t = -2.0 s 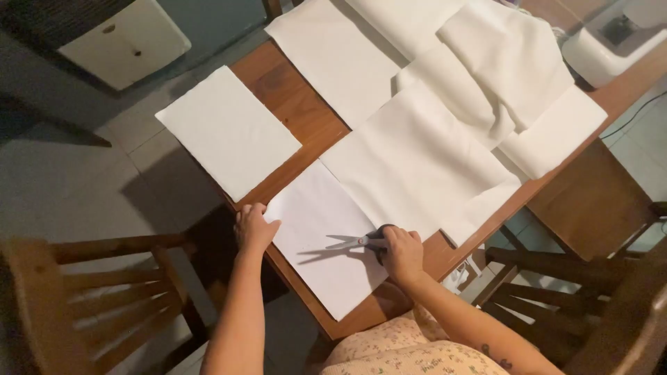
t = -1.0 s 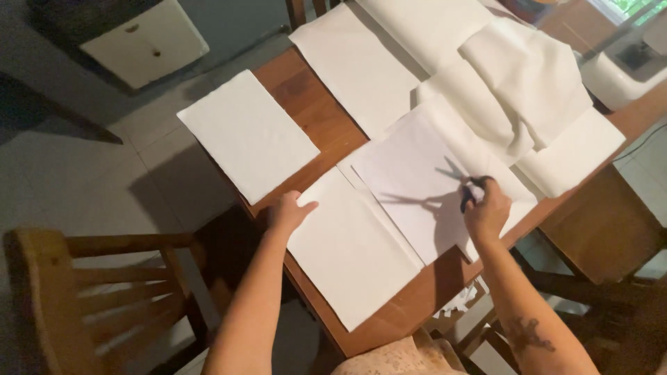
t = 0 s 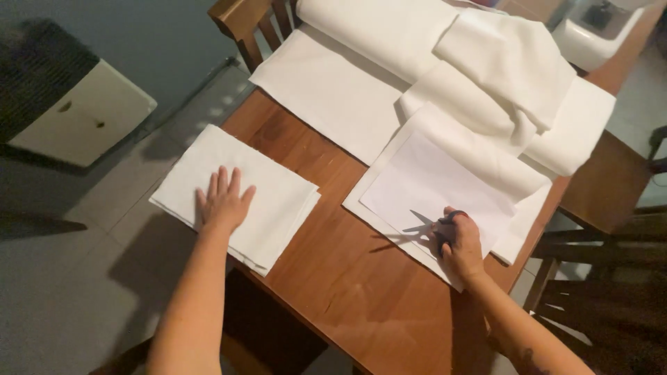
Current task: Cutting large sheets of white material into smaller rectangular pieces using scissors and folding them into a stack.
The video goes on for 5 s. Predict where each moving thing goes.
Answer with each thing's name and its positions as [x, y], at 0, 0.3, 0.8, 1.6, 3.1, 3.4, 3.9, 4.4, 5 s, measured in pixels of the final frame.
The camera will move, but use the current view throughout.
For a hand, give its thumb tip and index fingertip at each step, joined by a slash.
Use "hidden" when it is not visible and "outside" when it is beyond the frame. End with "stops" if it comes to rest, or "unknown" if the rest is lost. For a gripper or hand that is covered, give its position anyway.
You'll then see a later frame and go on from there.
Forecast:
black-handled scissors: [435, 226] [437, 224] [462, 183] [428, 232] [399, 239] [403, 238] [523, 303] [516, 317] [494, 312]
white paper template: [436, 195] [437, 192] [422, 202] [392, 265] [375, 296] [375, 296] [366, 287] stops
white fabric sheet: [471, 154] [471, 154] [457, 152] [408, 194] [400, 227] stops
left hand: [253, 187]/[235, 172] [313, 213]/[304, 205] [373, 220]/[362, 221] [358, 299]/[363, 303] [374, 327]/[341, 303] [375, 327]/[342, 303] [453, 308]/[425, 277] [446, 295]/[429, 275] [451, 297]/[425, 269]
right hand: [432, 234]/[444, 217] [438, 235]/[446, 214] [473, 205]/[482, 182] [454, 249]/[446, 234] [418, 259]/[415, 249] [421, 257]/[419, 245] [514, 320]/[513, 309] [522, 340]/[538, 346] [502, 338]/[522, 340]

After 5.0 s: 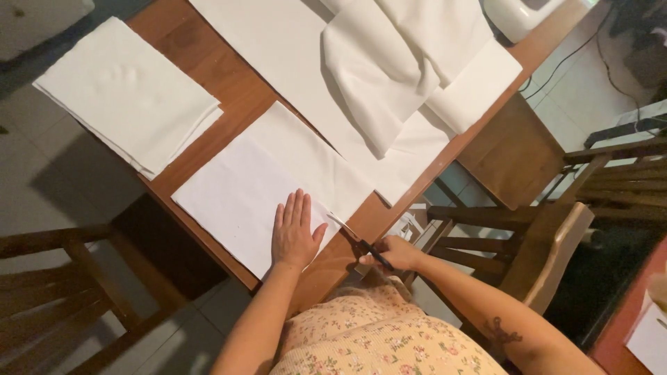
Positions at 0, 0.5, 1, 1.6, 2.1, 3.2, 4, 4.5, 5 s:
black-handled scissors: [361, 242] [361, 241] [360, 242] [358, 239] [352, 237] [347, 232] [341, 226] [336, 220] [336, 220]
right hand: [360, 263]/[378, 267] [362, 262]/[377, 265] [362, 262]/[376, 268] [356, 260]/[367, 260] [352, 256]/[368, 265] [345, 247]/[359, 258] [342, 241]/[354, 251] [338, 235]/[352, 246] [338, 235]/[352, 243]

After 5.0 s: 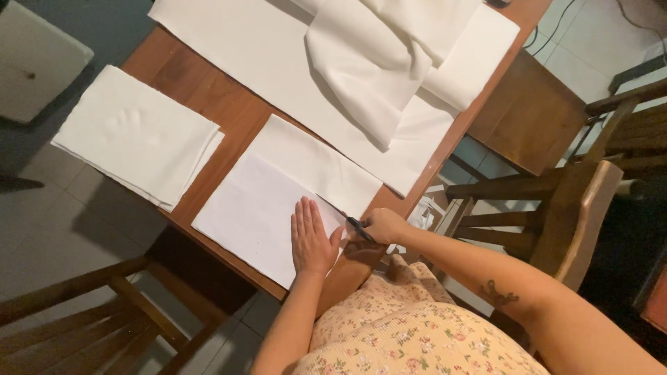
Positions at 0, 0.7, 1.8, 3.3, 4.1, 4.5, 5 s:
black-handled scissors: [350, 220] [344, 216] [340, 216] [319, 201] [313, 196] [306, 192] [300, 188]
left hand: [343, 226]/[312, 203] [340, 227]/[311, 202] [378, 249]/[360, 236] [367, 256]/[344, 257] [368, 258]/[354, 220] stops
right hand: [354, 235]/[370, 240] [349, 235]/[359, 239] [347, 228]/[358, 234] [323, 217]/[338, 219] [314, 213]/[329, 220] [311, 209]/[322, 213] [305, 201]/[317, 209]

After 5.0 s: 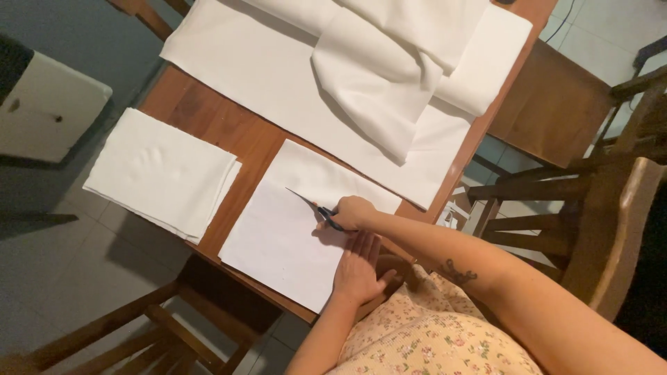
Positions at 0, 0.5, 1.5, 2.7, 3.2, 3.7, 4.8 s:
black-handled scissors: [321, 210] [313, 206] [300, 198] [280, 187] [279, 184] [372, 136] hidden
white paper template: [288, 244] [288, 244] [288, 244] [288, 244] [288, 244] [288, 244] [366, 109]
left hand: [398, 272]/[378, 237] [396, 274]/[375, 241] [395, 274]/[375, 240] [394, 270]/[375, 239] [394, 270]/[374, 239] [276, 239]/[251, 225] [302, 253]/[284, 236]
right hand: [327, 223]/[339, 230] [317, 221]/[332, 229] [306, 210]/[319, 223] [274, 207]/[303, 207] [270, 201]/[298, 204] [385, 157]/[393, 135] [388, 69]/[391, 34]

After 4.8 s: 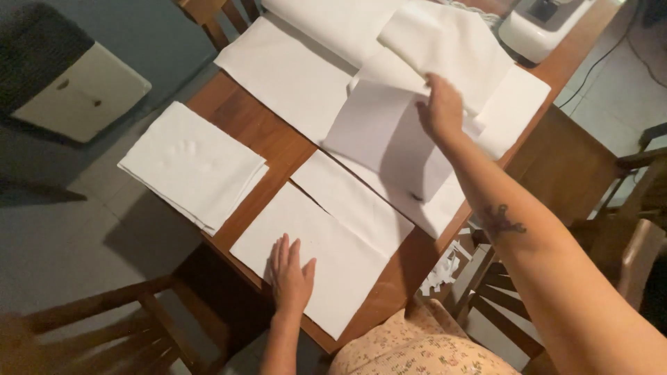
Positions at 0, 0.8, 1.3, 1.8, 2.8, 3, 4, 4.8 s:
white paper template: [394, 135] [411, 135] stops
white fabric sheet: [311, 257] [311, 257] [311, 257] [311, 257] [311, 257] [311, 257] [311, 257] [296, 290]
creased white fabric piece: [352, 201] [346, 196] [345, 201] [350, 206] [281, 226] [297, 252] [302, 255] [306, 263]
left hand: [313, 260]/[298, 241] [323, 269]/[302, 248] [372, 239]/[365, 240] [365, 244]/[364, 245] [226, 278]/[229, 276] [276, 314]/[276, 314] [300, 313]/[297, 314] [313, 316]/[316, 309]
right hand: [418, 104]/[427, 75] [374, 247]/[376, 237] [375, 244]/[376, 242] [377, 235]/[378, 233] [343, 193]/[345, 192] [356, 236]/[358, 240] [353, 253]/[361, 241] [355, 269]/[370, 271]

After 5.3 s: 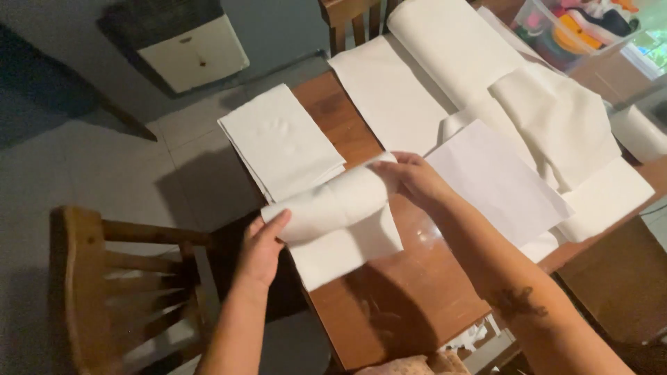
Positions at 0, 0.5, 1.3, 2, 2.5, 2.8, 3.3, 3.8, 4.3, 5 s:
black-handled scissors: [490, 234] [490, 234] [490, 234] [490, 234] [490, 234] [490, 234] [490, 234] [490, 234] [490, 234] [463, 208]
white paper template: [498, 185] [498, 185] [498, 185] [498, 185] [498, 185] [498, 185] [498, 185] [485, 189] [396, 237] [395, 263]
white fabric sheet: [342, 248] [277, 122] hidden hidden hidden hidden hidden hidden hidden hidden
creased white fabric piece: [331, 203] [276, 115] [277, 135] [275, 133] [276, 128] [281, 131] [280, 145] stops
left hand: [295, 208]/[290, 204] [258, 147]/[251, 155] [306, 198]/[292, 176] [302, 187]/[298, 171] [285, 174]/[292, 170] [303, 166]/[295, 150] [311, 170]/[297, 152] [400, 246]/[404, 245] [376, 249]/[380, 251] [365, 274]/[370, 277]
right hand: [372, 165]/[372, 165] [309, 112]/[315, 115] [321, 185]/[312, 160] [317, 168]/[315, 162] [299, 199]/[301, 194] [304, 205]/[307, 188] [464, 197]/[487, 184] [543, 220]/[543, 227] [428, 281]/[423, 255] [465, 209]/[468, 203]

